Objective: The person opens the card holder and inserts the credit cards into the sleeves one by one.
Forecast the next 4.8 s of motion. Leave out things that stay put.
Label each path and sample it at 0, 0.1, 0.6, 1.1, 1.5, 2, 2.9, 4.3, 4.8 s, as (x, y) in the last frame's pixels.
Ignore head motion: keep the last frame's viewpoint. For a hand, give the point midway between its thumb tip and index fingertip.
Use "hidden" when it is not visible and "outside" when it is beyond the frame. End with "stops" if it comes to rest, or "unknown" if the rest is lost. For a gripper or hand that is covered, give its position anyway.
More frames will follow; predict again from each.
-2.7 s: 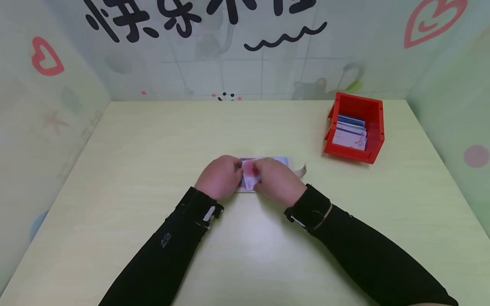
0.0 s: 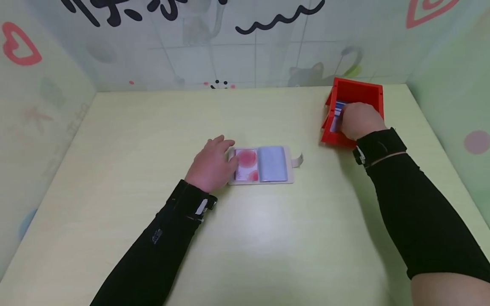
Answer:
pale pink floral card: (335, 125) (335, 125) (347, 112) (287, 132) (257, 151) (248, 159) (249, 163) (254, 164) (260, 164)
left hand: (233, 151) (233, 150) (234, 148) (240, 142) (246, 144) (239, 148) (241, 152) (247, 154) (248, 155)
right hand: (338, 130) (338, 128) (344, 112) (287, 120) (258, 139) (271, 151) (273, 155) stops

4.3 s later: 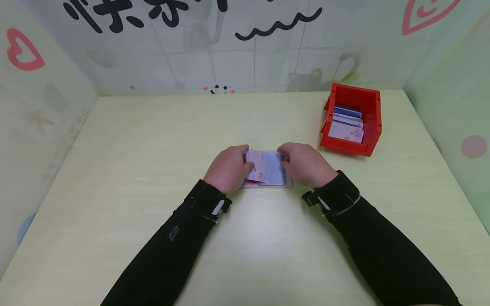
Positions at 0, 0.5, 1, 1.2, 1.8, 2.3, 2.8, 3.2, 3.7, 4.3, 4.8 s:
card holder with clear sleeves: (268, 171) (266, 177) (264, 177) (264, 176) (260, 172) stops
pale pink floral card: (256, 167) (262, 166) (265, 166) (267, 167) (268, 167) (268, 167) (266, 168) (262, 168) (263, 169) (265, 167) (263, 164)
left hand: (249, 157) (250, 158) (254, 161) (256, 159) (253, 161) (244, 164) (243, 165) (244, 165) (246, 166) (250, 167) (242, 157)
right hand: (274, 159) (274, 160) (274, 160) (274, 160) (268, 166) (267, 165) (262, 163) (262, 158) (261, 159) (263, 151) (261, 147)

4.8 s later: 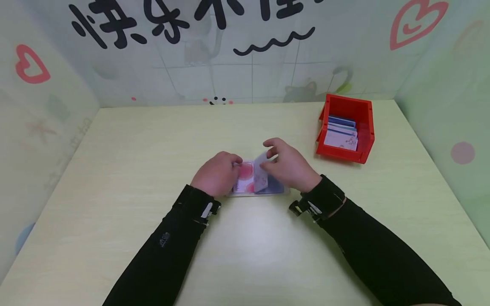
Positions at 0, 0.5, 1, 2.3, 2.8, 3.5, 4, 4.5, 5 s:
pale pink floral card: (261, 172) (248, 177) (240, 180) stops
pale pink floral card: (341, 141) (341, 141) (341, 141) hidden hidden (334, 139) (335, 139) (339, 121) (257, 172)
right hand: (258, 155) (245, 164) (282, 144) unknown

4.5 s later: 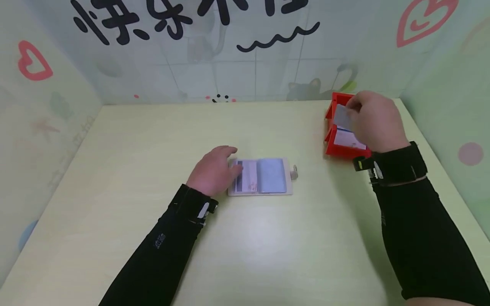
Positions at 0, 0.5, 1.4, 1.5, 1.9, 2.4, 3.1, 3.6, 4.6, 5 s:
pale pink floral card: (345, 117) (262, 169) (253, 151) (256, 158) (262, 172) (260, 174) (255, 176) (250, 177) stops
left hand: (236, 159) (248, 155) (239, 156) (237, 157) (237, 165) (238, 168) (238, 172) (237, 174) (238, 170) (238, 169)
right hand: (329, 118) (255, 157) (252, 162) (255, 166) (260, 175) (257, 179) (252, 182) (249, 183) (252, 180) (251, 179)

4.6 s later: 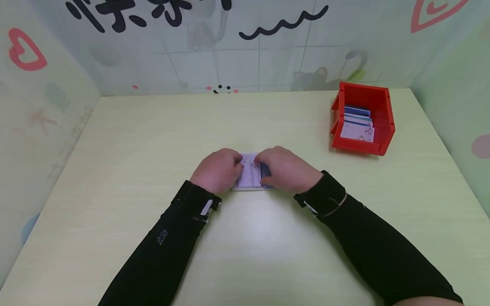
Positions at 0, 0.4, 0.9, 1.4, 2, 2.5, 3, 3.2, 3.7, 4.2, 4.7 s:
pale pink floral card: (357, 132) (357, 132) (357, 132) (357, 132) (357, 132) (357, 132) (352, 131) (353, 130) (352, 128) (353, 126) (325, 121)
left hand: (241, 164) (241, 163) (239, 155) (236, 152) (235, 150) (235, 150) (232, 148) (232, 149) (233, 149) (233, 150) (241, 145)
right hand: (254, 173) (254, 173) (274, 151) (302, 132) (341, 122) (344, 130) (343, 133) (342, 134) (344, 134) (349, 125) (321, 105)

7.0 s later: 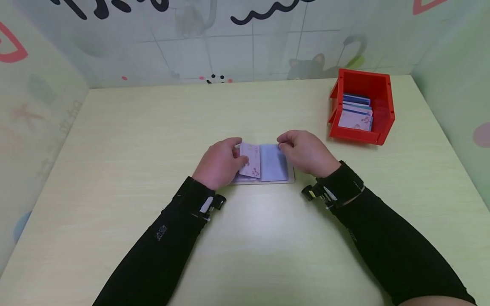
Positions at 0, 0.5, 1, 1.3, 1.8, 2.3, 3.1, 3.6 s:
card holder with clear sleeves: (263, 165) (264, 165) (264, 166) (264, 165) (267, 166) (273, 167) (268, 174) (268, 174)
pale pink floral card: (250, 161) (252, 163) (250, 161) (251, 161) (255, 161) (259, 161) (268, 163) (271, 163)
left hand: (241, 150) (243, 151) (242, 150) (243, 149) (245, 150) (250, 153) (255, 155) (256, 161)

